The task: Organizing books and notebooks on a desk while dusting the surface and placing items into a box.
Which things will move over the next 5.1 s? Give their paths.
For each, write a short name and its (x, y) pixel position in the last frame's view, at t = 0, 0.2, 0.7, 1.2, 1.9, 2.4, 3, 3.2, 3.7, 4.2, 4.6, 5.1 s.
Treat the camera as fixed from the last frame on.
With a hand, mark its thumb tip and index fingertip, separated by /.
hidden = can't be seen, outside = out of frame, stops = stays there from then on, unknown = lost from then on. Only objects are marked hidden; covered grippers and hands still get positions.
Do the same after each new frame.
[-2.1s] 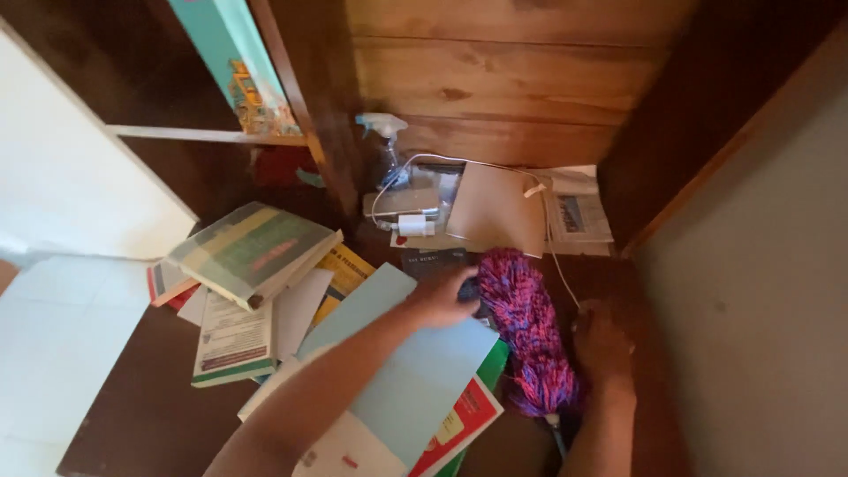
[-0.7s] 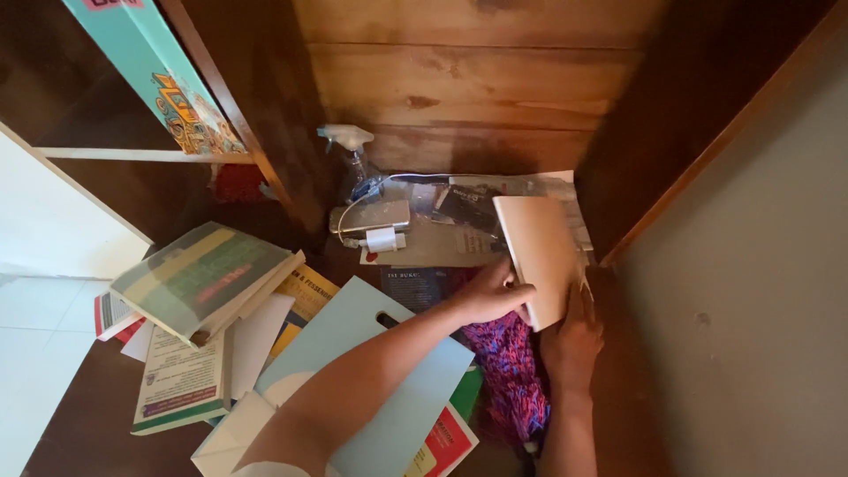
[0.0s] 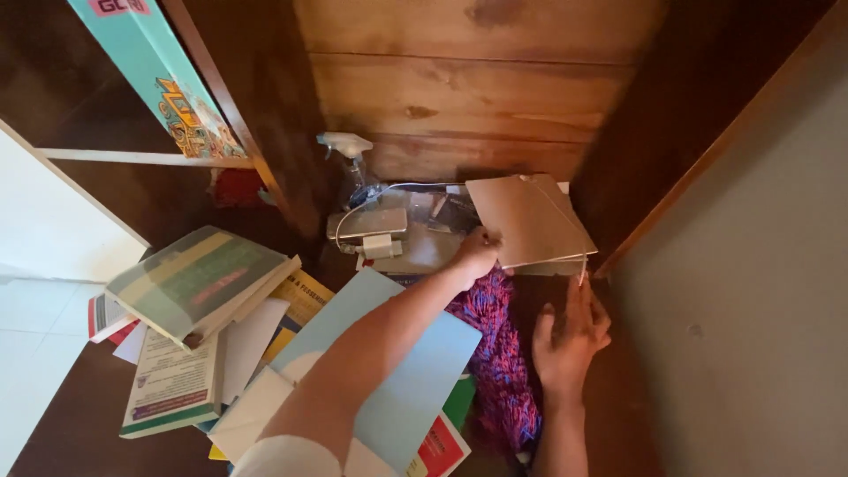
white charger with cable: (378, 246) (378, 246) (378, 246) (378, 246) (378, 246) (404, 254) (495, 318) (491, 319) (494, 312) (535, 310) stops
clear spray bottle: (356, 175) (356, 175) (356, 175) (356, 175) (356, 175) (356, 175) (356, 175) (358, 173) (390, 196) (249, 429) (113, 378) (81, 104)
left hand: (500, 237)/(501, 246) (492, 253)/(493, 253) (459, 265)/(470, 256) (441, 306)/(443, 272) (427, 293)/(425, 273) (390, 261)/(395, 240) (420, 249)/(412, 209) (371, 200)/(344, 173) (380, 201)/(375, 188) (242, 447)/(244, 414) outside/(75, 410) (207, 454)/(217, 414)
right hand: (548, 310)/(578, 275) (540, 307)/(571, 272) (521, 315)/(534, 281) (507, 319)/(520, 279) (486, 331)/(481, 299) (486, 325)/(499, 289) (477, 325)/(487, 308) (475, 325)/(486, 306) (480, 326)/(506, 289) (319, 446)/(315, 379) (163, 400)/(169, 369) (92, 144)/(93, 128)

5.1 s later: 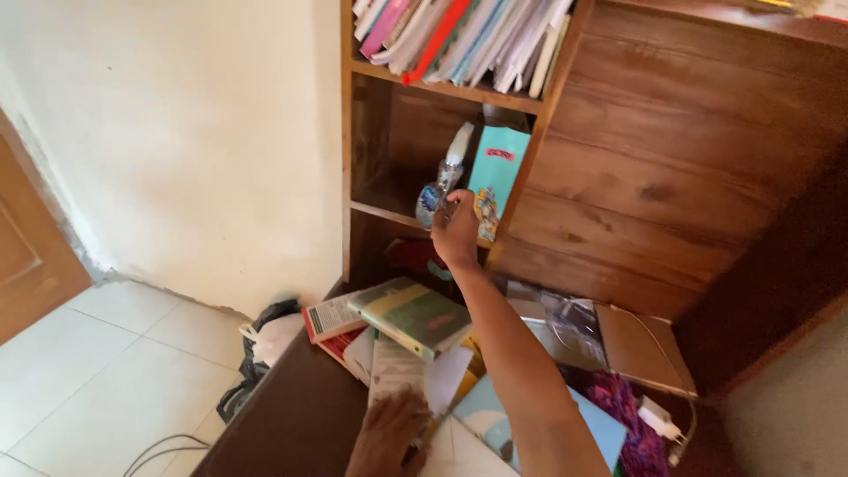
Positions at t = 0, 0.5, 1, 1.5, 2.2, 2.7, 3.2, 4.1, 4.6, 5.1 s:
silver rectangular case: (525, 310) (525, 310) (525, 310) (525, 310) (525, 310) (524, 310) (522, 306) (554, 358) outside outside
left hand: (423, 446)/(431, 416) (434, 434)/(433, 413) (424, 446)/(433, 421) (450, 444)/(449, 415) (547, 370)/(530, 340) (515, 332)/(513, 296) (519, 332)/(505, 308) (545, 388)/(544, 340) outside/(536, 455) outside/(520, 456)
right hand: (441, 209)/(450, 201) (430, 207)/(438, 191) (453, 311)/(455, 288) (619, 420)/(611, 404) (644, 424)/(622, 423) (641, 420)/(623, 428) (621, 422)/(611, 417) (635, 410)/(624, 432) outside/(579, 447) outside

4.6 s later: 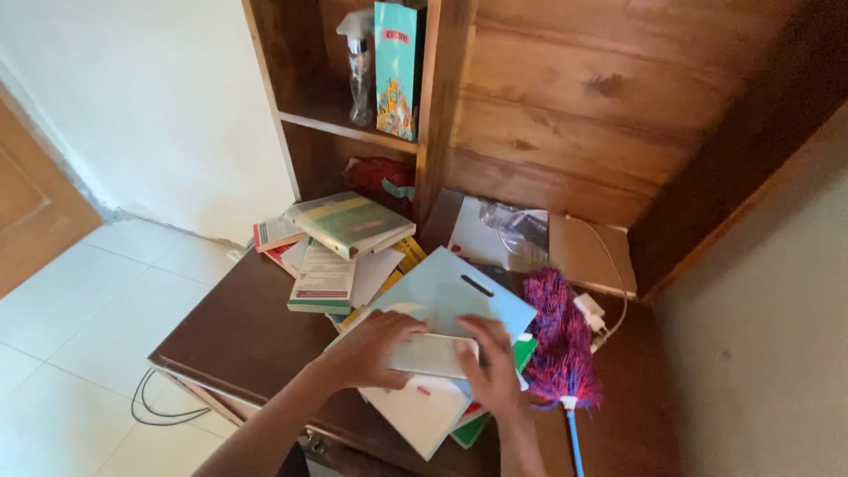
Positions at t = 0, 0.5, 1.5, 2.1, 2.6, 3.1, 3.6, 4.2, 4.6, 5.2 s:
silver rectangular case: (429, 354) (426, 362) (399, 355) (402, 363) (437, 353) (445, 362) (435, 346) (425, 334) (420, 329) (416, 328)
pink and purple duster: (562, 338) (562, 338) (450, 333) (480, 371) (521, 383) (537, 387) (520, 390) (537, 362) (548, 356) (498, 313)
left hand: (410, 378)/(425, 329) (408, 380)/(411, 330) (416, 373)/(413, 335) (420, 384)/(404, 338) (439, 386)/(432, 344) (428, 388)/(447, 342) (424, 373)/(437, 335) (418, 392)/(428, 329) (425, 378)/(416, 328) (407, 363)/(407, 328)
right hand: (463, 344)/(462, 322) (477, 389)/(486, 360) (515, 418)/(505, 366) (554, 454)/(558, 418) outside/(593, 444) outside/(602, 470) (575, 467)/(586, 449) (576, 470)/(586, 440) (571, 455)/(592, 436) (470, 357)/(451, 345)

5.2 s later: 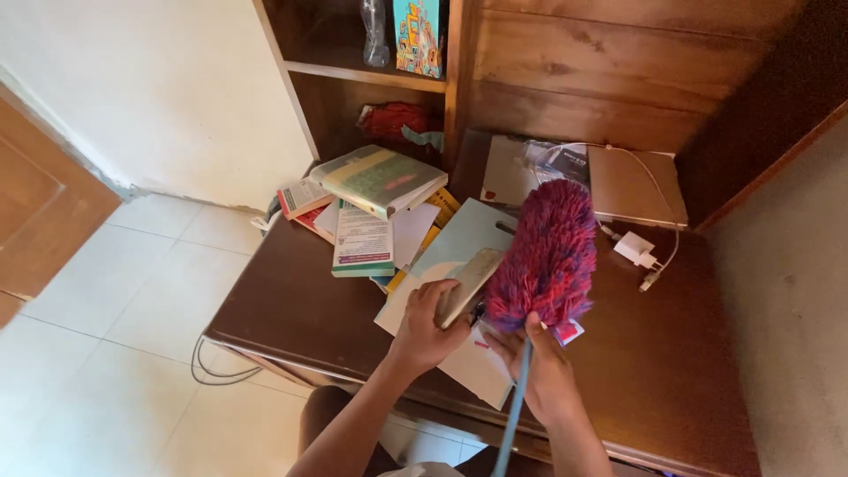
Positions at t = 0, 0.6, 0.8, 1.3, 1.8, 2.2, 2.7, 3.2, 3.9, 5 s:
silver rectangular case: (468, 286) (469, 291) (463, 290) (480, 300) (489, 293) (472, 300) (477, 297) (485, 292) (482, 294) (467, 297)
pink and purple duster: (545, 260) (633, 261) (608, 227) (616, 230) (625, 296) (534, 271) (541, 250) (567, 260) (551, 269) (518, 267)
left hand: (463, 323)/(458, 287) (467, 323)/(457, 287) (465, 322)/(456, 286) (470, 335)/(463, 295) (482, 324)/(469, 292) (474, 321)/(473, 287) (483, 323)/(472, 291) stops
right hand: (534, 314)/(507, 300) (549, 305)/(524, 291) (534, 285)/(510, 271) (586, 299)/(556, 288) (628, 398)/(626, 391) (531, 333)/(509, 345) (540, 281)/(519, 297) (574, 299)/(551, 314) (562, 316)/(531, 305) (523, 317)/(501, 308)

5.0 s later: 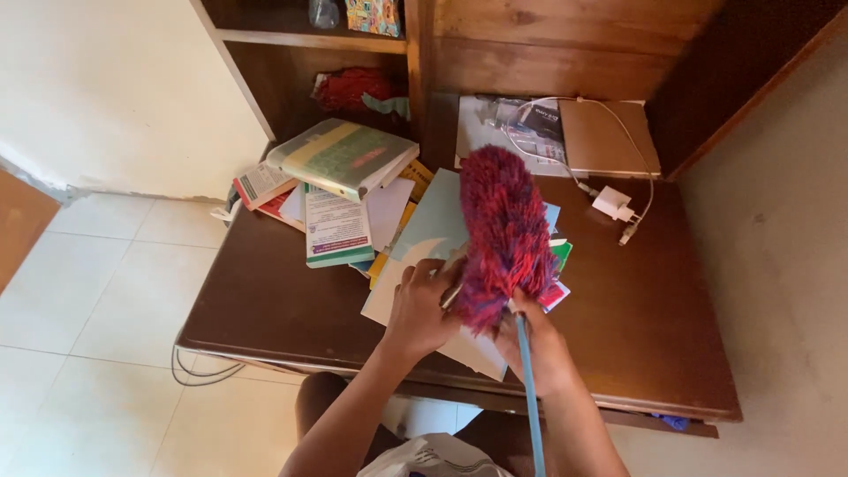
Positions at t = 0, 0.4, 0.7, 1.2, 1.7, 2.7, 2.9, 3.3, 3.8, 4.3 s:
silver rectangular case: (454, 274) (468, 272) (479, 277) hidden hidden (454, 288) (455, 277) (435, 307) (449, 287) (453, 285)
pink and purple duster: (505, 238) (534, 254) (668, 230) (512, 291) (500, 299) (531, 274) (502, 301) (511, 303) (522, 278) (533, 266)
left hand: (473, 300)/(465, 268) (471, 308)/(468, 268) (476, 310)/(474, 274) (472, 313)/(477, 284) (464, 316)/(434, 261) (433, 277)/(445, 289) (431, 269)/(448, 283) (459, 298)/(454, 267) (460, 311)/(419, 250) (458, 319)/(415, 253)
right hand: (514, 290)/(491, 282) (544, 309)/(518, 302) (600, 321)/(599, 352) (595, 352)/(611, 362) (575, 361)/(622, 381) (599, 351)/(603, 324) (598, 372)/(589, 338) (603, 370)/(598, 338) (597, 343)/(632, 354) (605, 334)/(629, 333)

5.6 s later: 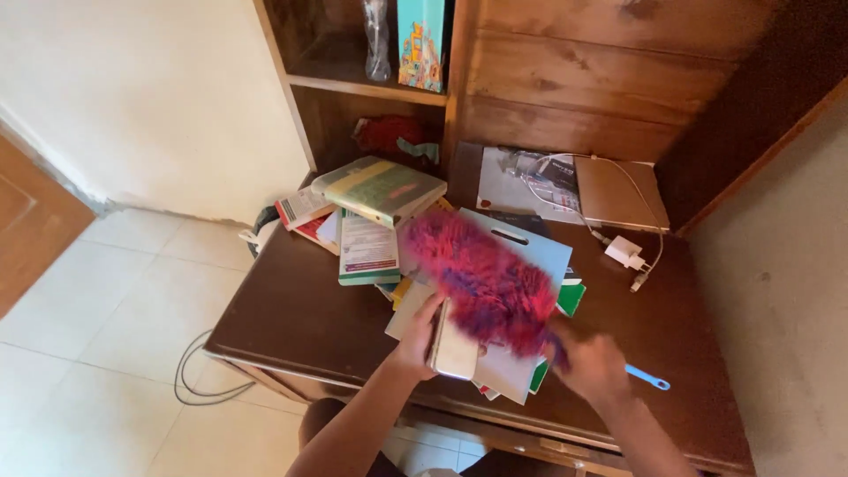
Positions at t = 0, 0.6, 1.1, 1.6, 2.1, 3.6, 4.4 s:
silver rectangular case: (456, 344) (454, 296) (472, 302) (468, 312) (379, 226) (441, 293) hidden
pink and purple duster: (482, 281) (444, 374) (525, 267) stops
red cloth: (392, 135) (392, 135) (392, 135) (392, 135) (392, 135) (566, 235) (488, 286)
left hand: (446, 302)/(471, 304) (401, 315)/(411, 313) (482, 333)/(470, 276) (469, 335)/(469, 297) (376, 250)/(357, 222) (436, 313)/(418, 286) (479, 332)/(437, 268)
right hand: (546, 359)/(546, 327) (540, 379)/(523, 350) (569, 340)/(573, 309) (491, 335)/(484, 309) (414, 178)/(406, 176) (596, 224)/(596, 225) (468, 331)/(463, 299)

